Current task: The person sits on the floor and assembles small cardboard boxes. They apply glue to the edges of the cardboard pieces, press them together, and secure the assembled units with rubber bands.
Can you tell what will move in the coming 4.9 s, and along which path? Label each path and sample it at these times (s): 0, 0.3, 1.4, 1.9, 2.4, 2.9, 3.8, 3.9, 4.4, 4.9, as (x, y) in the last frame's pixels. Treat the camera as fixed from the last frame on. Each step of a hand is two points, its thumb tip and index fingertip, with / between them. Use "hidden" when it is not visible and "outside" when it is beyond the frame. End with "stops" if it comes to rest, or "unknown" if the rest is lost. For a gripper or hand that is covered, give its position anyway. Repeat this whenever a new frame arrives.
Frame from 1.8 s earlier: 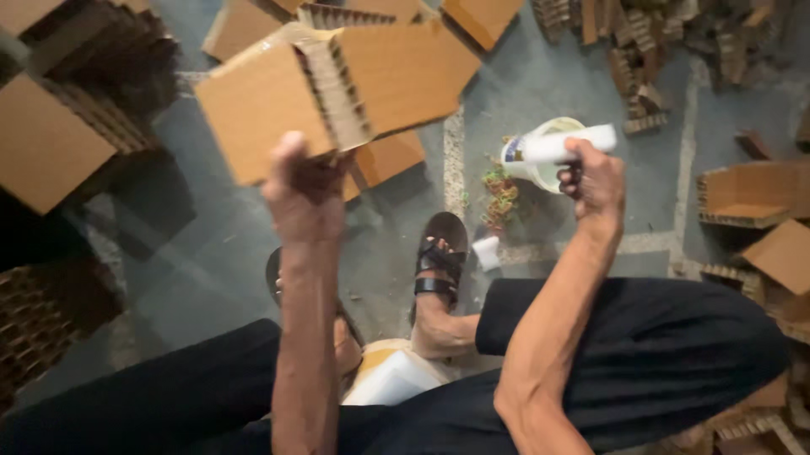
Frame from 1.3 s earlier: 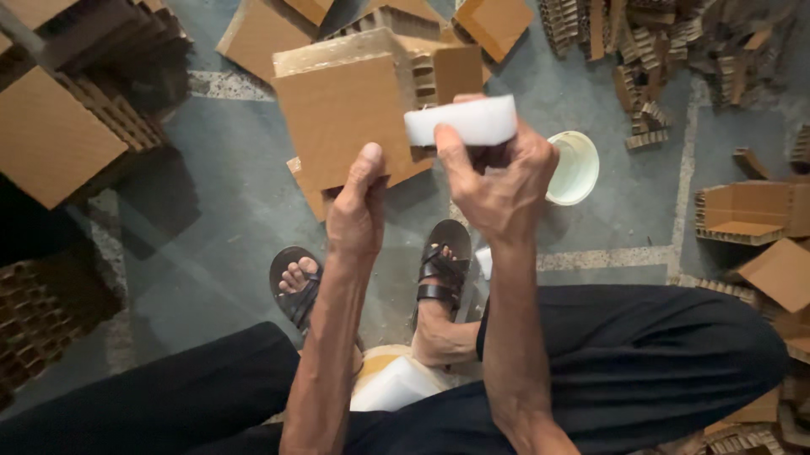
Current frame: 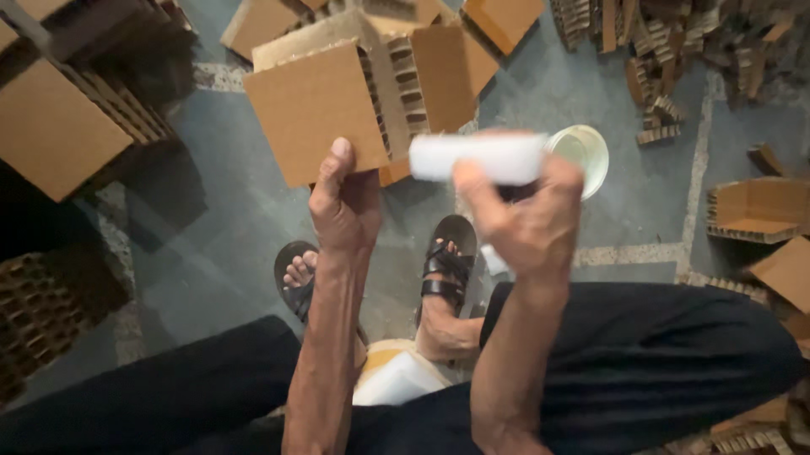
three-panel honeycomb cardboard piece: (361, 99) (363, 101) (422, 164) (428, 142) (416, 116) (335, 102) (251, 150) (261, 145) (273, 152) (334, 170)
white foam glue applicator: (478, 158) (451, 159) (518, 70) (576, 113) (565, 109) (427, 205) (648, 154) (638, 157) (619, 153) (611, 176)
left hand: (337, 148)/(337, 114) (343, 152)/(338, 114) (420, 202)/(421, 171) (415, 197)/(409, 162) (389, 176)/(386, 150) (323, 162)/(311, 136) (160, 196)/(157, 169) (172, 191)/(169, 168) (186, 183)/(188, 166) (245, 173)/(257, 155)
right hand: (461, 165)/(472, 143) (434, 156)/(447, 142) (501, 88)/(510, 83) (560, 116)/(565, 103) (546, 117)/(555, 93) (431, 206)/(441, 189) (636, 153)/(642, 159) (628, 151)/(644, 156) (607, 153)/(625, 158) (616, 171)/(609, 175)

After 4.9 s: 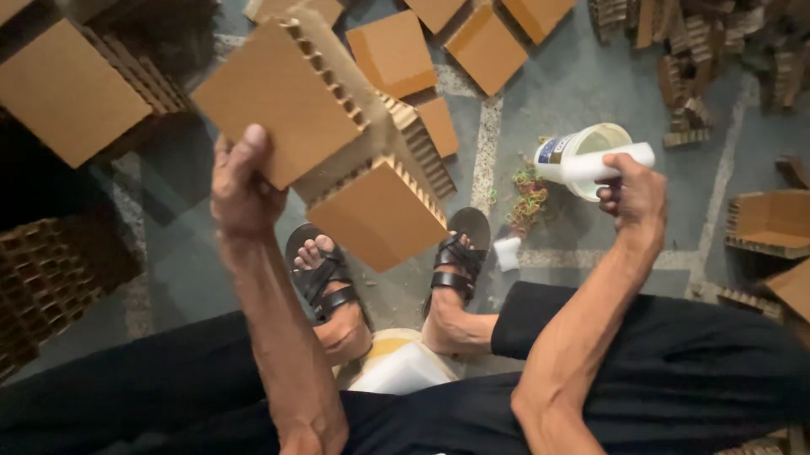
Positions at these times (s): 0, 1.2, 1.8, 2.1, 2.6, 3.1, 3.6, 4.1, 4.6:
three-panel honeycomb cardboard piece: (335, 142) (297, 184) (271, 189) (260, 200) (275, 189) (271, 189) (272, 188) (270, 182) (284, 188)
white foam glue applicator: (606, 163) (441, 126) (295, 205) (300, 208) (295, 234) (301, 243) (289, 229) (281, 209) (289, 189)
left hand: (247, 139)/(259, 123) (251, 243)/(246, 233) (264, 237)/(257, 254) (237, 251)/(231, 261) (278, 236)/(264, 250) (280, 239)/(265, 247) (283, 239)/(269, 246) (283, 238)/(269, 246) (285, 243)/(277, 244)
right hand: (611, 157)/(604, 163) (459, 129)/(435, 115) (289, 212)/(299, 201) (292, 214)/(302, 202) (288, 239)/(288, 216) (297, 246)/(296, 228) (284, 234)/(281, 215) (280, 219)/(280, 204) (281, 201)/(287, 185)

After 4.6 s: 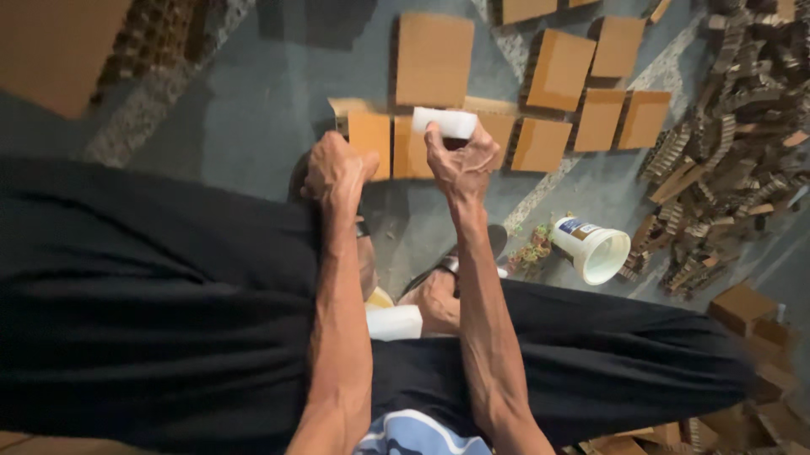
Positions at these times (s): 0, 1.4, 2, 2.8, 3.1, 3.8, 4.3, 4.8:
three-panel honeycomb cardboard piece: (411, 116) (409, 121) (390, 69) (394, 62) (395, 67) (390, 74) stops
white foam glue applicator: (444, 123) (432, 105) (449, 96) (446, 99) (458, 76) (438, 73) (455, 122) (501, 136)
left hand: (368, 157)/(349, 151) (363, 145)/(334, 121) (341, 16)/outside (352, 24)/outside (348, 17)/outside (346, 34)/outside (343, 32)/outside (341, 31)/(342, 6)
right hand: (432, 126)/(441, 118) (433, 110)/(434, 105) (442, 99)/(453, 82) (442, 101)/(449, 96) (448, 85)/(455, 79) (433, 82)/(440, 76) (452, 132)/(456, 124) (494, 139)/(497, 135)

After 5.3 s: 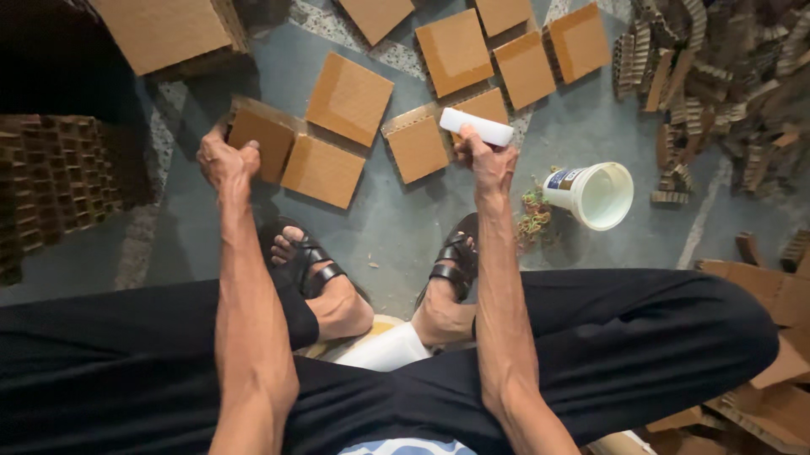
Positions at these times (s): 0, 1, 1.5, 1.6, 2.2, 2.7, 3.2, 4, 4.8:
three-panel honeycomb cardboard piece: (314, 139) (334, 115) (320, 102) stops
white foam glue applicator: (476, 126) (483, 134) (525, 84) (579, 26) (675, 157) (556, 220) (545, 236) stops
three-panel honeycomb cardboard piece: (529, 48) (529, 48) (529, 48) (529, 48) (529, 48) (529, 48) (529, 48) (505, 66) outside
left hand: (255, 141)/(234, 118) (286, 112)/(227, 94) (272, 123)/(224, 105) (278, 121)/(229, 103) (292, 112)/(263, 74) (317, 114)/(308, 73) (348, 143)/(325, 113) (460, 159)/(465, 121) (483, 101)/(451, 76)
right hand: (468, 127)/(468, 127) (474, 134)/(474, 133) (519, 91)/(514, 94) (580, 40)/(576, 40) (669, 179)/(669, 170) (549, 232)/(549, 219) (552, 243)/(563, 227) (559, 68)/(577, 51) (654, 54)/(689, 33)

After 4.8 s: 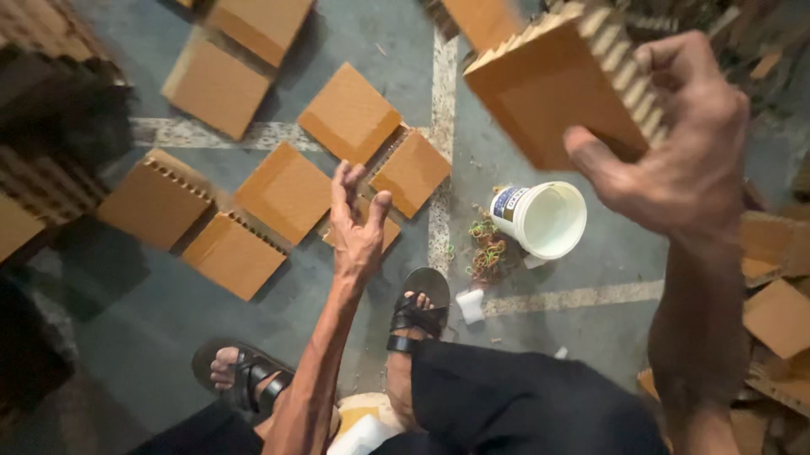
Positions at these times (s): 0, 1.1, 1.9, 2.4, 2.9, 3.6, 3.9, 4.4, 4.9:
three-panel honeycomb cardboard piece: (538, 63) (327, 326) (330, 331) (332, 333) (335, 323) (331, 334) (331, 333) (322, 330) (333, 336)
left hand: (391, 196)/(350, 160) (313, 338)/(299, 323) (335, 347)/(292, 347) (304, 300)/(290, 276) (316, 300)/(314, 285) (332, 346)/(337, 308) (331, 338)/(339, 302) (340, 336)/(327, 303) (341, 327)/(328, 301)
right hand: (582, 126)/(632, 79) (372, 357)/(386, 332) (364, 360)/(370, 330) (363, 357)/(369, 325) (364, 351)/(367, 322) (347, 343)/(352, 313) (342, 330)/(355, 311) (333, 323)/(340, 303) (471, 253)/(475, 242)

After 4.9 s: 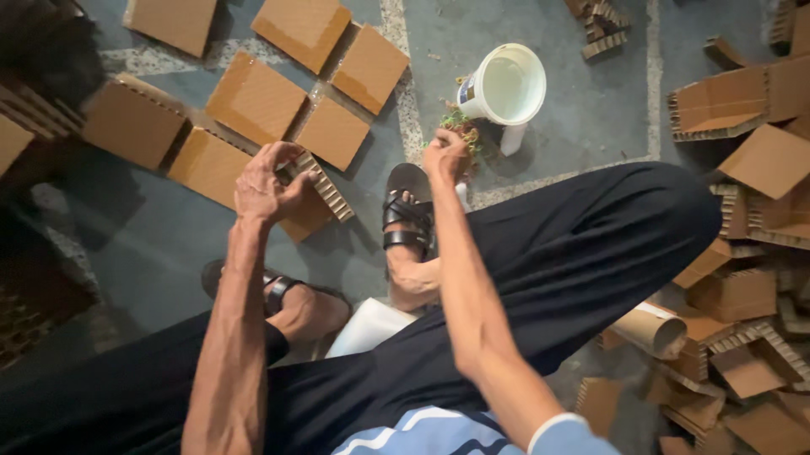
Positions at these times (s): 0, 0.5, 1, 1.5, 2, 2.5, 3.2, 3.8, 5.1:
thin green rubber band: hidden hidden (308, 145) (309, 149) (313, 148) (317, 153) hidden hidden (343, 195)
left hand: (313, 176)/(298, 153) (316, 173)/(306, 151) (307, 161)/(294, 140) (306, 157)/(300, 147) (302, 150)/(298, 150) (302, 149)/(296, 148) (282, 148)/(275, 125) (296, 157)/(266, 119) (325, 181)/(276, 120)
right hand: (435, 135)/(438, 126) (431, 133)/(432, 132) (317, 132)/(316, 134) (317, 143)/(316, 145) (331, 143)/(327, 128) (332, 154)/(320, 132) (313, 216)/(318, 158) (320, 198)/(303, 148) (315, 237)/(347, 179)

